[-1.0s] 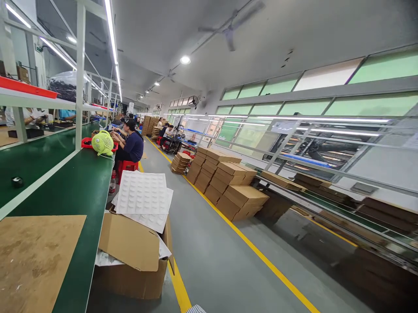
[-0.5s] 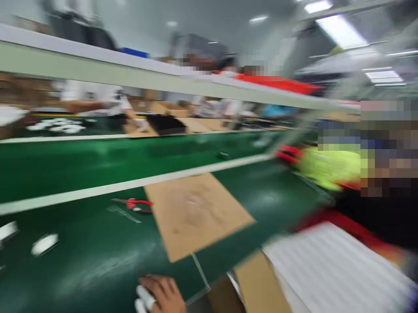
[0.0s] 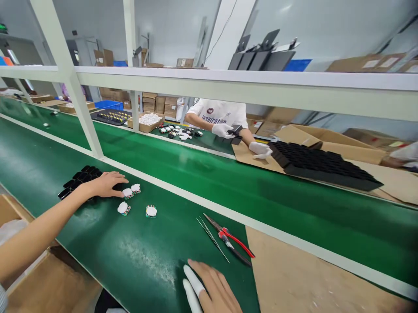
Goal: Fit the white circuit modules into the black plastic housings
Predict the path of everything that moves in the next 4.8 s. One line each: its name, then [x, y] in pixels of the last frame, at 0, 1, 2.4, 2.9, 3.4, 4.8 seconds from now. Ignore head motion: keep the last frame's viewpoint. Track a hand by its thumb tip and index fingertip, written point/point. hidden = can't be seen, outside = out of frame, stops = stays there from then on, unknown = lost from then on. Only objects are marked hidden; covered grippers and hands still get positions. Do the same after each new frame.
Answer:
white circuit module: [152, 211] [171, 227] [179, 233] [183, 233] [177, 239] [175, 240]
black plastic housing: hidden [112, 191] [170, 220] [165, 228] [168, 232] [170, 234]
left hand: [123, 193]/[127, 183] [116, 195]/[111, 192] [169, 235]/[178, 207] [165, 249]/[175, 215] [172, 242]/[180, 221] [175, 244]/[183, 228]
right hand: [196, 286]/[180, 266] [173, 231]/[171, 221] [190, 239]/[181, 224] [190, 235]/[185, 220] [185, 244]/[184, 224] [185, 244]/[181, 238]

